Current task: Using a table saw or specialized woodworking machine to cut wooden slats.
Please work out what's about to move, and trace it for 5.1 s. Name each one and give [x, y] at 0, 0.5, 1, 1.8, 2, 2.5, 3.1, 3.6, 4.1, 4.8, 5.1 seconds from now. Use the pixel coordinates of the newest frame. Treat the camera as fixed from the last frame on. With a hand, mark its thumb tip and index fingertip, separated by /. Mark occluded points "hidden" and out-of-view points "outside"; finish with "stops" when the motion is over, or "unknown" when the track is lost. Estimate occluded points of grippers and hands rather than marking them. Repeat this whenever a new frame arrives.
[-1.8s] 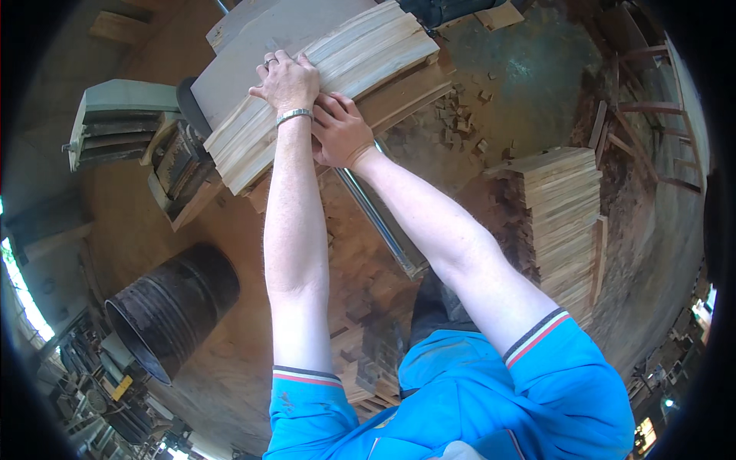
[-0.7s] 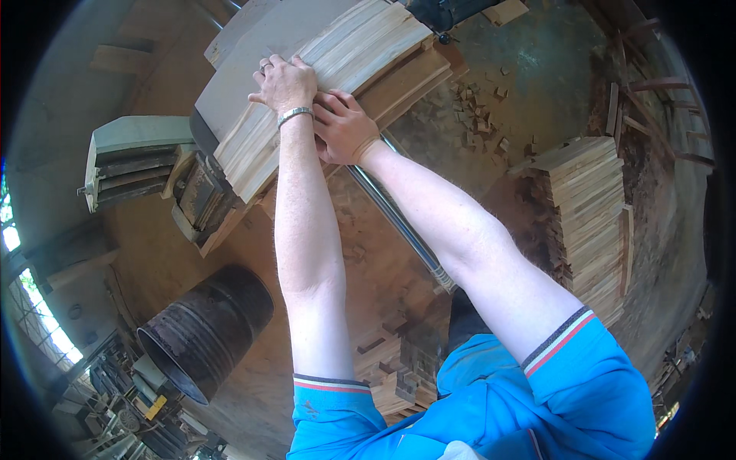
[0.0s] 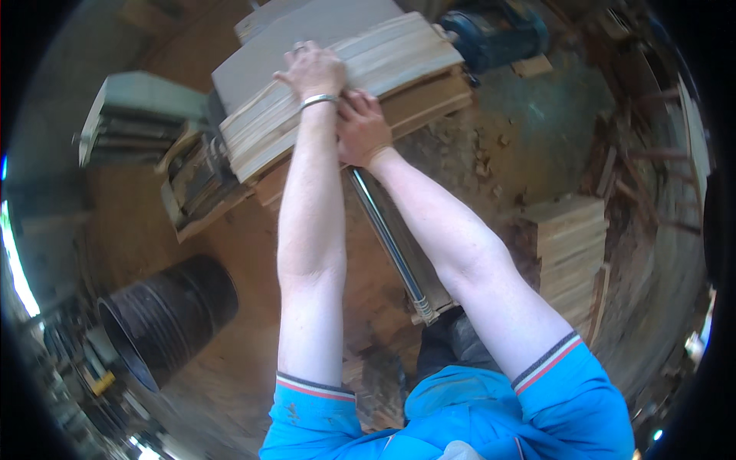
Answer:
bundle of wooden slats: [340, 83] [319, 82] [299, 74] [425, 293] [436, 341] [449, 351] [368, 406] outside outside [322, 415] [321, 414]
sliding wooden saw carriage: [320, 44] [307, 40] [297, 34] [380, 157] [400, 194] [402, 217] stops
left hand: [327, 50]/[309, 47] [331, 37]/[314, 33] [322, 32]/[308, 29] [416, 193]/[399, 181] [441, 240]/[426, 228] [413, 357]/[406, 350] [412, 407]/[401, 397] outside/[327, 454] [322, 434]/[327, 440] [311, 414]/[318, 426] [314, 410]/[319, 426]

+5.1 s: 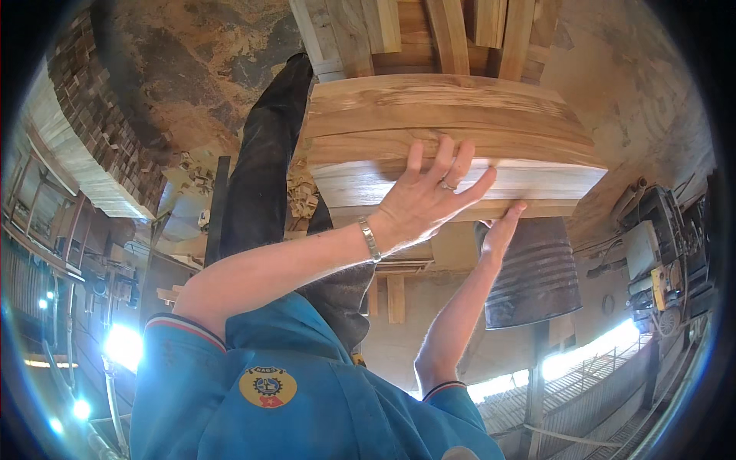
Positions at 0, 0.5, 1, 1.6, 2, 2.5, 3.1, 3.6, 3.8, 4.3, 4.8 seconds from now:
bundle of wooden slats: [451, 178] [463, 174] [462, 168] [447, 168] [448, 165] [436, 190] [420, 296] [420, 296] [420, 296] hidden hidden
left hand: [443, 204]/[492, 176] [476, 184]/[493, 120] [460, 179]/[475, 123] [356, 174]/[321, 137] [351, 167]/[330, 135] [335, 164]/[319, 127] [236, 193]/[236, 182] [198, 181]/[204, 174] [188, 180]/[194, 173] [131, 162]/[138, 156] [71, 137]/[81, 130]
right hand: [529, 206]/[514, 189] [530, 200]/[507, 166] [543, 193]/[528, 166] [606, 159]/[588, 152] [612, 160]/[585, 153] [607, 141]/[589, 144] [354, 130]/[411, 84] [321, 73]/[356, 75] [215, 115]/[244, 105] outside unknown

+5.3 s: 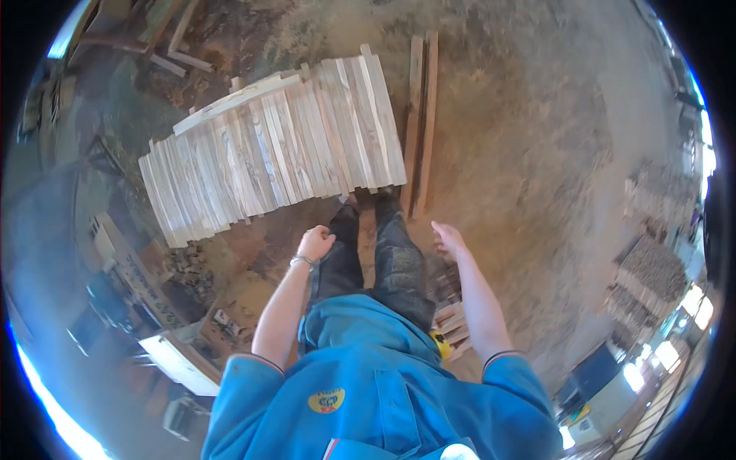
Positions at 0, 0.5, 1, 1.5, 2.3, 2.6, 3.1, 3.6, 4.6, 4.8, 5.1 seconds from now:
bundle of wooden slats: [382, 120] [382, 120] [386, 117] [380, 126] [384, 140] [397, 146] [435, 104] [326, 274] [204, 408] [191, 399] [187, 381]
left hand: [334, 236]/[328, 230] [368, 190]/[367, 181] [386, 142]/[395, 125] [386, 161]/[393, 143] [403, 204]/[389, 201] [418, 206]/[402, 203] [446, 210]/[423, 181] [340, 337]/[297, 336] [203, 412]/[190, 417] [191, 397]/[178, 398] [185, 379]/[175, 372]
right hand: [433, 222]/[434, 229] [408, 172]/[395, 183] [401, 159]/[392, 168] [396, 180]/[385, 190] [400, 167]/[397, 177] [408, 178]/[400, 182] [446, 170]/[432, 145] [333, 251]/[319, 221] [198, 395]/[193, 382] [186, 386]/[187, 378] [185, 370]/[193, 362]

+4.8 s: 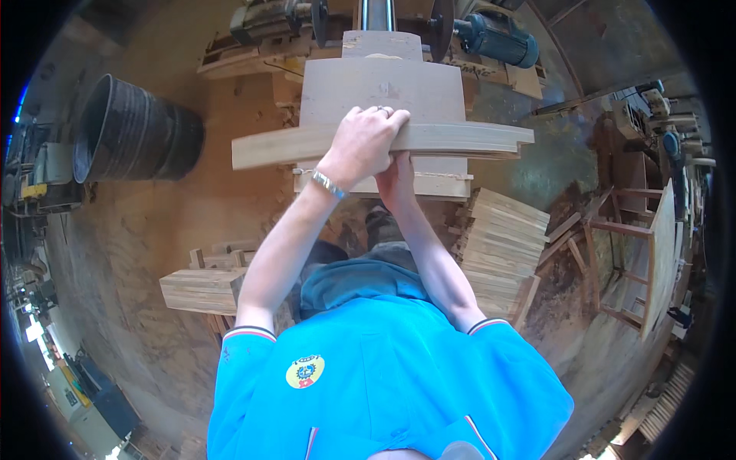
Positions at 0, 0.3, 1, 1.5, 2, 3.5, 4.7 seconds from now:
bundle of wooden slats: [382, 140] [384, 116] [386, 123] [385, 130] [385, 131] [383, 119] [382, 159]
left hand: [387, 147]/[402, 115] [391, 117]/[403, 95] [306, 132]/[299, 130] [289, 152]/[290, 156] [288, 148]/[292, 154] [289, 116]/[293, 122] [288, 153]/[292, 156]
right hand: [403, 147]/[392, 129] [404, 135]/[387, 132] [478, 144]/[487, 148] [479, 162]/[472, 170] [482, 167]/[473, 171] [473, 127]/[477, 130] [476, 145]/[470, 152]

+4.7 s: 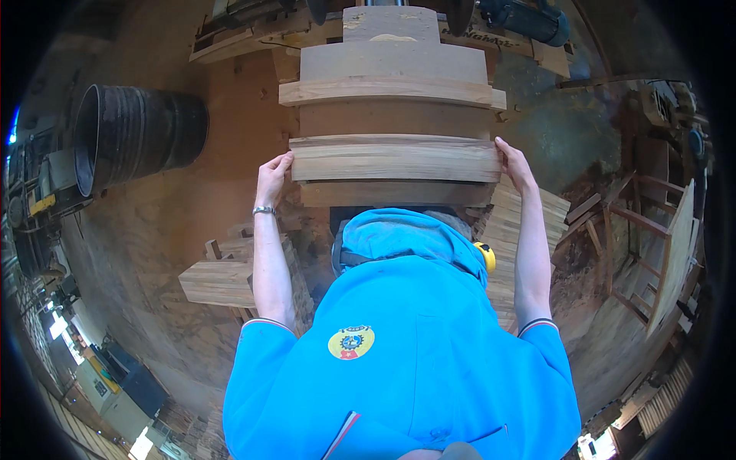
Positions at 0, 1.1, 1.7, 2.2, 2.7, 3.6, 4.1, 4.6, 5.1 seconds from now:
bundle of wooden slats: [393, 154] [398, 147] [397, 143] [398, 147] [397, 148] [397, 145] [401, 143] [397, 118] [397, 26]
sliding wooden saw carriage: [393, 99] [393, 99] [393, 99] [393, 99] [393, 99] [393, 99] [400, 95] [397, 69] outside
left hand: [291, 153]/[296, 153] [293, 100]/[291, 91] [290, 120]/[293, 120] [293, 127]/[295, 125] [289, 115]/[297, 119] [293, 152]/[295, 149] [414, 133]/[408, 113] [416, 109]/[407, 92] [405, 5]/outside
right hand: [498, 138]/[490, 142] [503, 93]/[494, 103] [497, 113]/[492, 124] [495, 135]/[491, 137] [493, 133]/[490, 136] [499, 148]/[495, 152] [378, 180]/[395, 159] [382, 150]/[395, 137] [381, 46]/[392, 35]

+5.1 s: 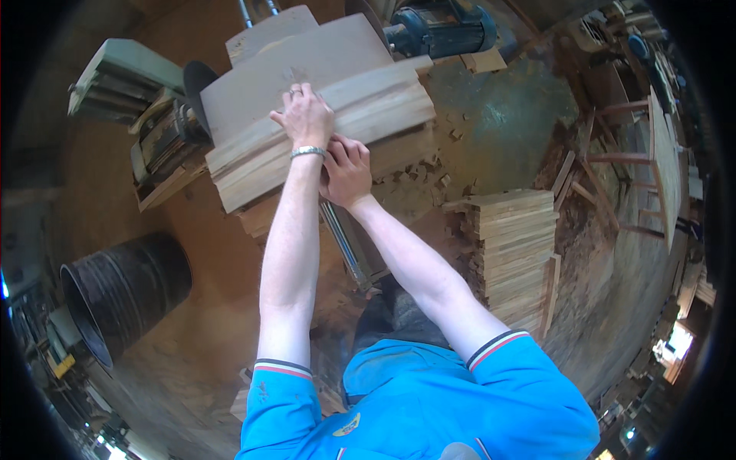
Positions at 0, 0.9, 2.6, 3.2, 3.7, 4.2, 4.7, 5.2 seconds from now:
bundle of wooden slats: [320, 130] [304, 84] [291, 56] [285, 51] [288, 71] [340, 183] [366, 251] [370, 247]
sliding wooden saw carriage: [301, 90] [290, 50] [280, 26] [274, 26] [277, 42] [317, 132] [350, 182] [350, 182]
left hand: [317, 97]/[307, 90] [294, 57]/[287, 48] [282, 31]/[275, 24] [276, 27]/[272, 22] [292, 44]/[288, 38] [341, 153]/[336, 140] [366, 319]/[362, 311] [341, 367]/[331, 366]
right hand: [314, 168]/[320, 150] [292, 114]/[295, 99] [280, 81]/[282, 65] [276, 76]/[277, 63] [292, 98]/[294, 82] [342, 229]/[350, 207] [393, 260]/[361, 229] [389, 271]/[333, 216]

